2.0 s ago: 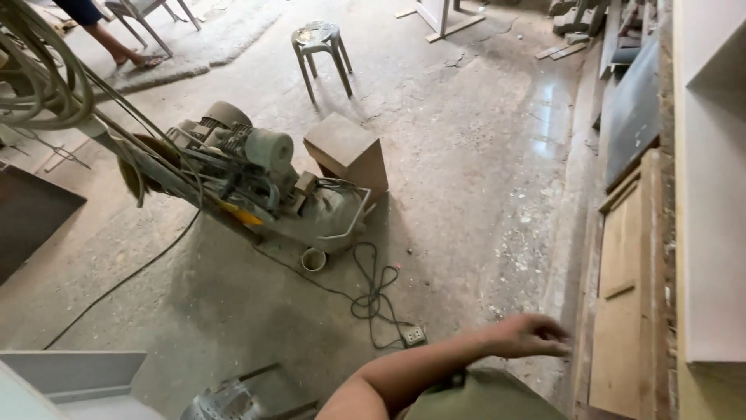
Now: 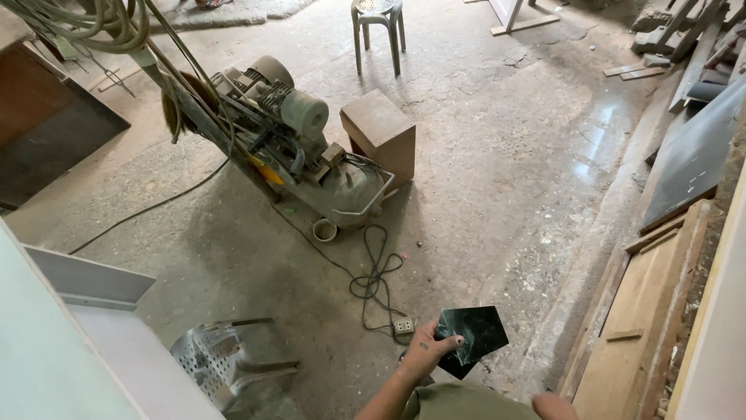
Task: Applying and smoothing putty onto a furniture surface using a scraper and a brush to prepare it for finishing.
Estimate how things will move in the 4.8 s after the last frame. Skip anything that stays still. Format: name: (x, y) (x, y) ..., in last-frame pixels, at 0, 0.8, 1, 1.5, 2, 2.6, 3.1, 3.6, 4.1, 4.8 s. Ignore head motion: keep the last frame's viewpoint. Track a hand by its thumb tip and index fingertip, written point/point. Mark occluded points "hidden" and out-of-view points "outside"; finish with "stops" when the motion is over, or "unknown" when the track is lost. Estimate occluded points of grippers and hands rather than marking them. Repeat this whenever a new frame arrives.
putty-smeared dark scraper: (469, 344) (495, 340) (485, 295) (499, 306) (514, 321) (515, 333) (506, 372) outside outside outside
plain black scraper: (485, 325) (540, 329) (610, 321) (510, 330) (537, 311) (523, 332) hidden hidden hidden hidden
left hand: (466, 334)/(464, 330) (509, 328)/(502, 325) (485, 287)/(489, 278) (503, 322)/(505, 289) (510, 329)/(532, 308) (507, 344)/(515, 338) (513, 376)/(529, 368) outside outside outside
right hand: (533, 404)/(533, 412) (536, 322)/(544, 317) (609, 317)/(616, 323) (507, 337)/(507, 311) (535, 317)/(535, 295) (517, 359)/(531, 312) (511, 402)/(534, 362) outside outside outside

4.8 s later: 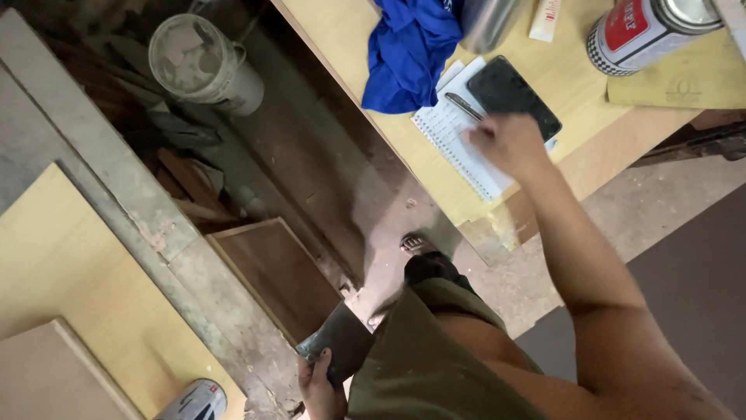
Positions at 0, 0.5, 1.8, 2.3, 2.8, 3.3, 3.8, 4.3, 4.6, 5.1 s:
putty-smeared dark scraper: (335, 344) (342, 341) (332, 359) outside outside outside outside outside outside outside
plain black scraper: hidden hidden (347, 354) (272, 321) (252, 408) outside outside outside outside outside
left hand: (325, 352)/(319, 342) (332, 348)/(322, 335) (330, 358)/(317, 350) outside outside outside outside outside outside outside
right hand: (463, 138)/(487, 148) (432, 129)/(463, 129) (331, 343)/(317, 327) (220, 348)/(249, 348) outside/(194, 407) outside outside outside outside outside

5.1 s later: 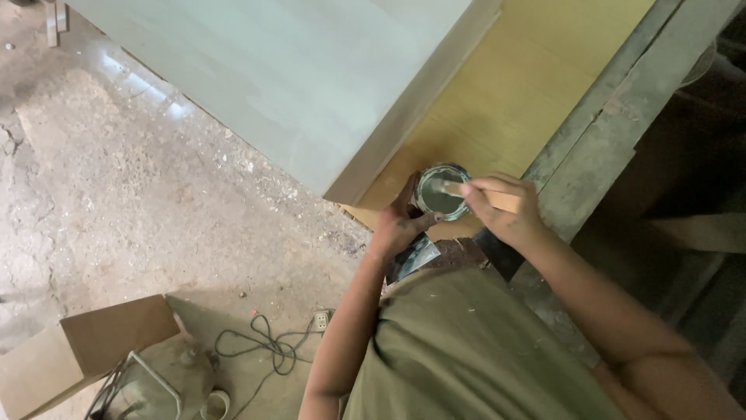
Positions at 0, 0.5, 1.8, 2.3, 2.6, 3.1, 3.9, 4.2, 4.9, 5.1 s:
putty-smeared dark scraper: (414, 258) (414, 259) (421, 246) stops
plain black scraper: (499, 252) (517, 235) (525, 230) (518, 283) (509, 250) (545, 231) (495, 145) stops
wooden stirring stick: (481, 196) (486, 183) (470, 183) (493, 226) (463, 203) (484, 190) (463, 190) (442, 188) (452, 189) (452, 193)
left hand: (445, 214)/(415, 172) (444, 210)/(418, 172) (425, 187)/(421, 172) (422, 185)/(421, 172) (422, 185)/(418, 170) (425, 188)/(419, 174) (413, 188)/(409, 175) (414, 186)/(410, 173) (420, 183)/(417, 172) (421, 186)/(420, 174)
right hand: (463, 187)/(466, 186) (462, 179)/(482, 195) (455, 174)/(472, 177) (486, 222)/(477, 206) (461, 195)/(453, 197) (478, 214)/(463, 178) (469, 182)/(457, 197) (439, 187)/(458, 201) (464, 162)/(468, 200) (459, 169)/(465, 205)

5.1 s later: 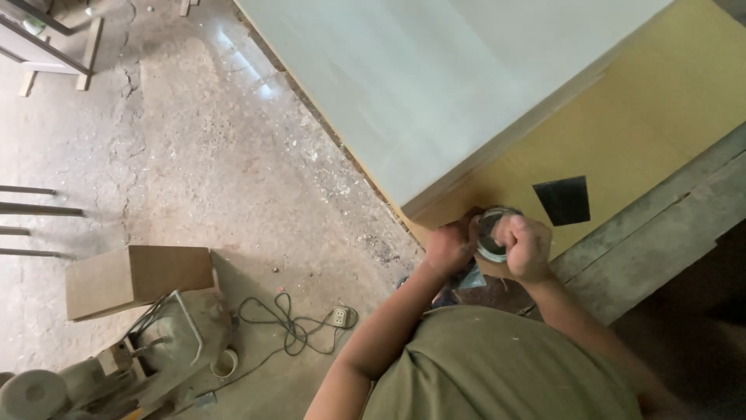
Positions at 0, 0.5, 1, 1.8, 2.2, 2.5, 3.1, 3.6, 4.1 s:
putty-smeared dark scraper: (469, 279) (467, 282) (458, 293) (422, 304) (482, 238) (495, 237) (496, 237) (452, 258) (386, 308)
plain black scraper: (563, 201) (563, 201) (563, 201) (563, 201) (563, 201) (563, 201) (563, 201) (563, 201) (564, 224)
wooden stirring stick: (509, 236) (508, 245) (533, 242) (584, 253) (602, 264) (597, 306) (547, 343) (550, 265) (532, 243)
left hand: (481, 220)/(482, 209) (477, 220)/(476, 219) (477, 237)/(473, 218) (421, 297)/(412, 277) (450, 229)/(454, 226) (465, 225)/(473, 224) (465, 227)/(471, 222) (427, 257)/(433, 251) (358, 312)/(366, 303)
right hand: (526, 216)/(523, 251) (528, 224)/(521, 258) (524, 231)/(526, 250) (618, 246)/(591, 241) (648, 262)/(618, 255) (594, 320)/(601, 303) (554, 367)/(561, 374) (537, 271)/(534, 272) (543, 270)/(562, 233)

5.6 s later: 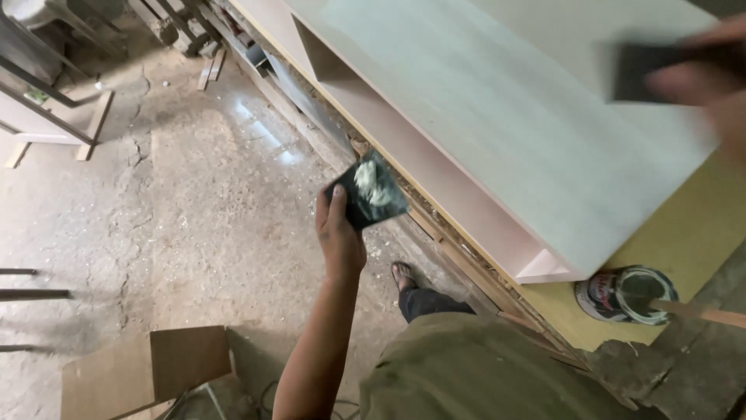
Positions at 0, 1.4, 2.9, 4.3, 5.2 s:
putty-smeared dark scraper: (367, 192) (217, 172) (221, 261) (494, 306) (458, 350)
plain black scraper: hidden (343, 21) (336, 36) (577, 286) (573, 200)
left hand: (338, 192)/(345, 184) (191, 183)/(195, 180) (193, 277)/(199, 269) (468, 298)/(476, 291) (426, 360)/(430, 340)

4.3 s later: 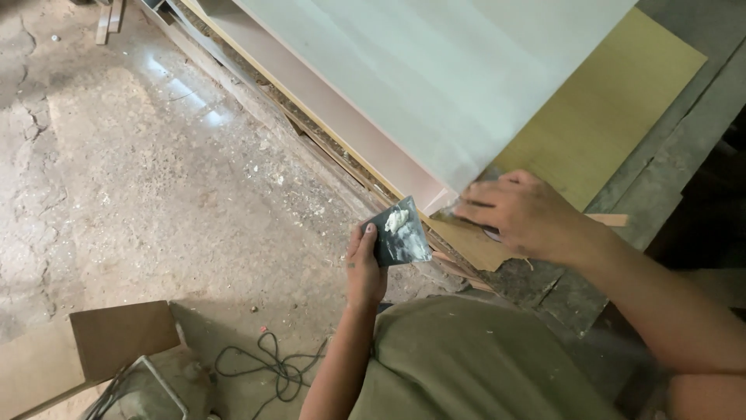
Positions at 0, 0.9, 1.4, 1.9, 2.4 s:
putty-smeared dark scraper: (396, 234) (331, 268) (203, 231) (183, 199) (216, 104)
plain black scraper: (464, 204) (440, 113) outside outside (437, 123)
left hand: (370, 230)/(380, 222) (294, 280)/(303, 262) (164, 243)/(184, 230) (145, 203)/(165, 191) (174, 101)/(196, 90)
right hand: (495, 227)/(460, 214) (456, 133)/(424, 125) outside outside (466, 141)/(418, 137)

